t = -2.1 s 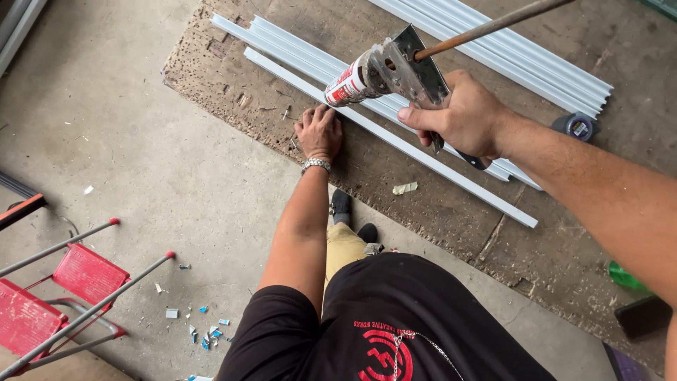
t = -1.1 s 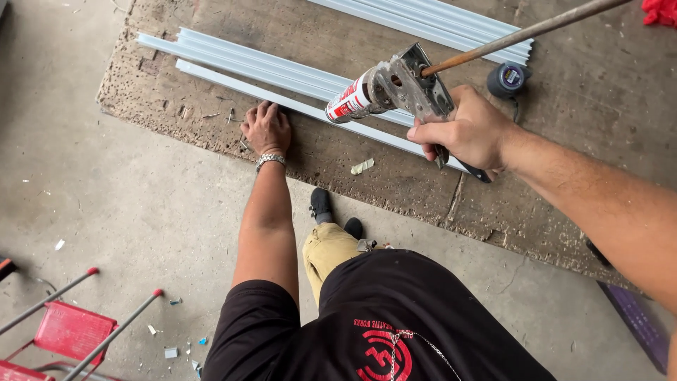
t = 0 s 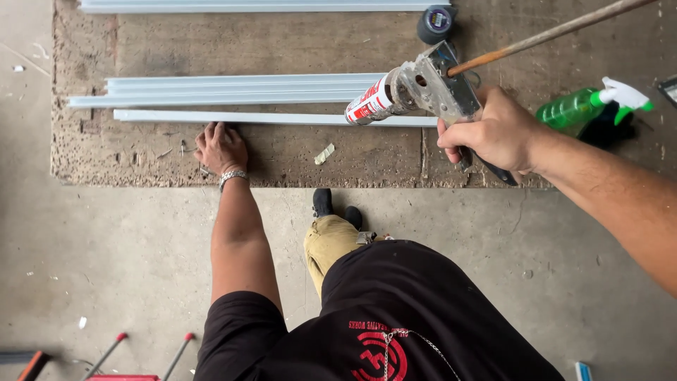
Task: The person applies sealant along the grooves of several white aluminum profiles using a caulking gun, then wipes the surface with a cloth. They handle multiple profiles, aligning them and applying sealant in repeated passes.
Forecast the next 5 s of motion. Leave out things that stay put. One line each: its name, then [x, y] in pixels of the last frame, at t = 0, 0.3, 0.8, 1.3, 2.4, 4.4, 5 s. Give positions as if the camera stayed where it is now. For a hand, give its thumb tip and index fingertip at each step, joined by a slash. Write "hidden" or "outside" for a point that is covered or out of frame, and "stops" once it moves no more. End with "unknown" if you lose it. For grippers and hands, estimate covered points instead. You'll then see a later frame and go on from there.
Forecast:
caulking gun with sealant cartridge: [404, 89] [449, 91] [495, 100] [532, 105] [493, 114] [487, 101] [487, 101]
short white aluminum profile: [233, 101] [233, 101] [233, 101] [233, 101] [233, 101] [316, 108] [251, 83]
left hand: [231, 130]/[225, 124] [229, 130]/[224, 122] [229, 131]/[224, 123] [232, 130]/[228, 123] [237, 130]/[221, 99] [9, 54]/outside [268, 41]/[273, 21]
right hand: [440, 142]/[447, 155] [470, 149]/[477, 163] [513, 161]/[519, 177] [546, 165]/[547, 174] [498, 150]/[499, 143] [535, 83]/[534, 77] [436, 58]/[486, 32]

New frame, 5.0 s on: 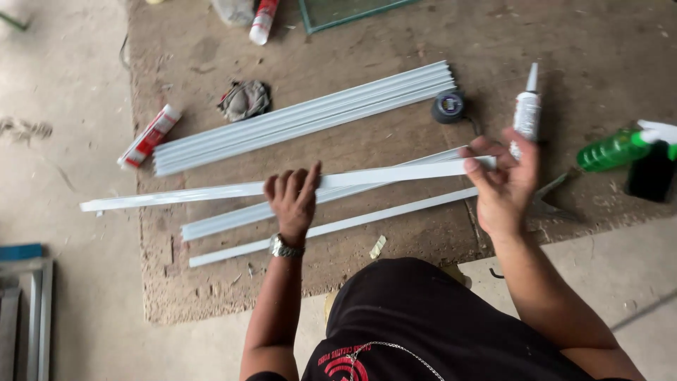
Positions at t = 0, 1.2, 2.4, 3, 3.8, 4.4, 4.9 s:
short white aluminum profile: [291, 186] [332, 221] [344, 222] [345, 222] [347, 223] [356, 224] [348, 221]
left hand: [315, 176]/[317, 162] [174, 254]/[166, 255] [196, 254]/[187, 256] [197, 256]/[185, 256] [195, 254]/[184, 258] [198, 255]/[185, 258] [190, 255]/[184, 256]
right hand: [470, 161]/[511, 132] [495, 186]/[501, 182] [481, 191]/[496, 185] stops

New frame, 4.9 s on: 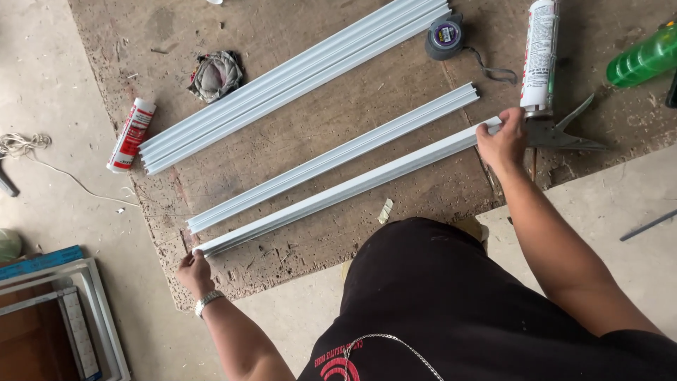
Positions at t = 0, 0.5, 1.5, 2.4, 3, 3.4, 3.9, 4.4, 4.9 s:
left hand: [198, 246]/[192, 248] [199, 246]/[197, 249] [188, 252]/[199, 257] [229, 259]/[214, 226] [213, 242]/[228, 231] [296, 228]/[285, 201] [372, 195]/[365, 174] [343, 206]/[336, 180] [319, 202]/[297, 180]
right hand: [483, 128]/[501, 117] [489, 125]/[490, 121] [488, 118]/[491, 119] [451, 143]/[462, 113] [429, 166]/[412, 146] [397, 184]/[383, 156] [385, 186]/[380, 166] [468, 153]/[441, 131] [476, 153]/[461, 117]

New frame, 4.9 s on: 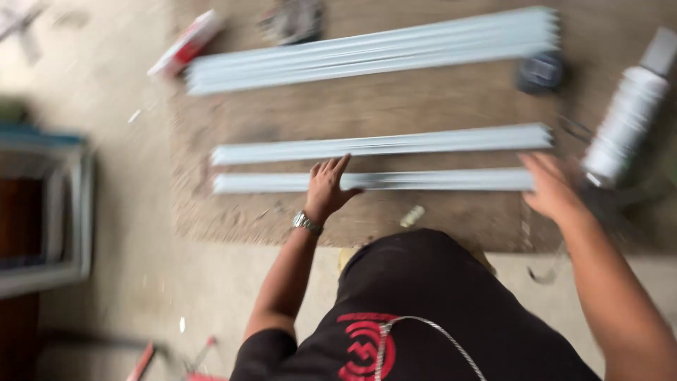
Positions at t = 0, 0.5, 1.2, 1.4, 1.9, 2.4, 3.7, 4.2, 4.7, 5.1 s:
short white aluminum profile: [381, 185] [382, 185] [372, 190] [371, 189] [368, 185] [369, 187] [362, 209] [236, 198] [188, 183] [184, 188]
short white aluminum profile: [381, 177] [382, 177] [371, 182] [371, 181] [368, 177] [368, 179] [356, 197] [231, 189] [181, 183] [178, 188]
bunch of long white aluminum profiles: [372, 53] [372, 53] [372, 53] [372, 53] [372, 53] [372, 53] [372, 53] [372, 53] [372, 53] [366, 70]
left hand: [355, 186]/[343, 157] [207, 195]/[208, 190] [215, 185]/[213, 193] [213, 183]/[209, 188] [290, 185]/[278, 166] [410, 195]/[411, 174] [332, 217]/[323, 196] [219, 220]/[211, 200] [191, 189]/[179, 188] [189, 195]/[174, 191]
right hand: [521, 194]/[522, 155] [556, 171]/[562, 174] [539, 178]/[546, 179] [534, 179]/[539, 179] [537, 178]/[538, 177] [534, 177]/[534, 177] [493, 190]/[520, 164] [305, 175]/[320, 143] [326, 179]/[331, 157] [309, 102]/[309, 74]

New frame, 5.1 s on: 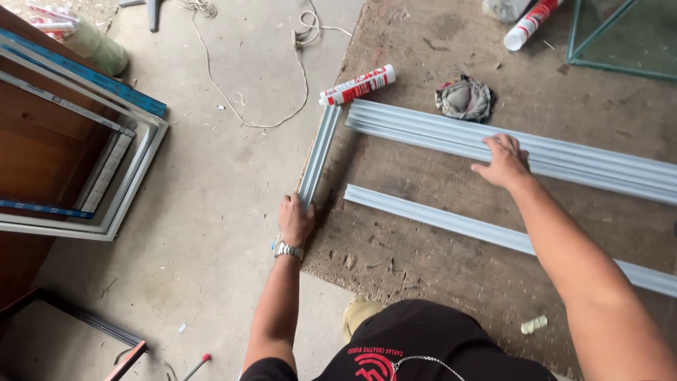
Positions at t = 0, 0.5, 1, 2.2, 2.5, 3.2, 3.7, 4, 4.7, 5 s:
short white aluminum profile: [308, 198] [309, 208] [330, 147] [329, 173] stops
short white aluminum profile: [301, 196] [305, 169] [336, 97] [433, 186] stops
short white aluminum profile: [513, 243] [513, 243] [513, 243] [514, 233] [518, 238] [527, 256] [522, 257] [522, 257] [519, 254] [525, 257]
short white aluminum profile: [515, 235] [515, 235] [515, 235] [516, 227] [522, 230] [530, 230] stops
red and white sealant tube: [358, 86] [364, 84] [517, 46] [529, 67] stops
crumpled gray and black cloth: [464, 99] [464, 99] [464, 99] [464, 99] [464, 99] [464, 99] [470, 91] [500, 91] [564, 258] [462, 248]
left hand: [313, 206]/[300, 197] [320, 208]/[307, 201] [343, 133]/[331, 127] [458, 234]/[466, 206] [484, 240]/[491, 218] [496, 255]/[498, 249] [468, 114]/[466, 108] [491, 79]/[491, 88] [392, 229]/[371, 207] [391, 230]/[391, 221]
right hand: [471, 164]/[480, 140] [379, 86]/[373, 67] [509, 68]/[543, 38] [550, 313]/[550, 297] [621, 301]/[634, 287] [609, 293]/[622, 287] [623, 293]/[624, 293] [632, 292]/[632, 292] [554, 276]/[566, 252] [467, 263]/[469, 237]

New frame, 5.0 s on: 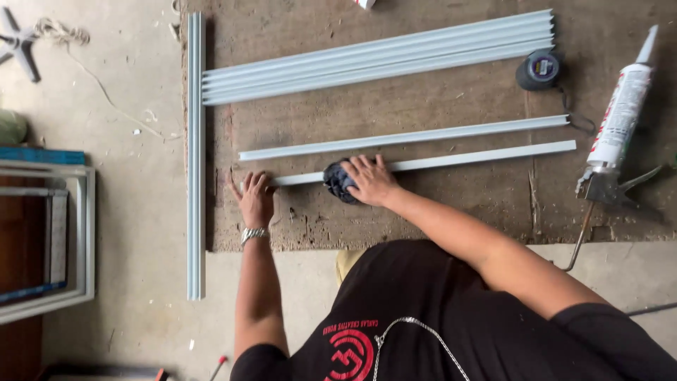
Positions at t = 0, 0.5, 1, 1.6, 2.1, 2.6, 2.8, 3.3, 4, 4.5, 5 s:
short white aluminum profile: [413, 165] [259, 94] [285, 47] [208, 108] [216, 113] [235, 125] [253, 138] [281, 149] [261, 94] [449, 19] [316, 176]
crumpled gray and black cloth: [343, 180] [343, 141] [392, 92] [337, 127] [350, 136] [386, 143] [369, 161] [405, 160] [448, 142] [547, 145] [493, 172]
left hand: [277, 188]/[272, 181] outside outside outside outside outside outside unknown
right hand: [353, 192]/[345, 167] [360, 142]/[337, 100] [369, 121]/[381, 50] [329, 135]/[329, 109] [342, 150]/[338, 122] [378, 153]/[372, 134] [356, 171]/[355, 149] [396, 157]/[394, 158] [433, 150]/[435, 144] [561, 121]/[563, 117] [489, 174]/[495, 157]

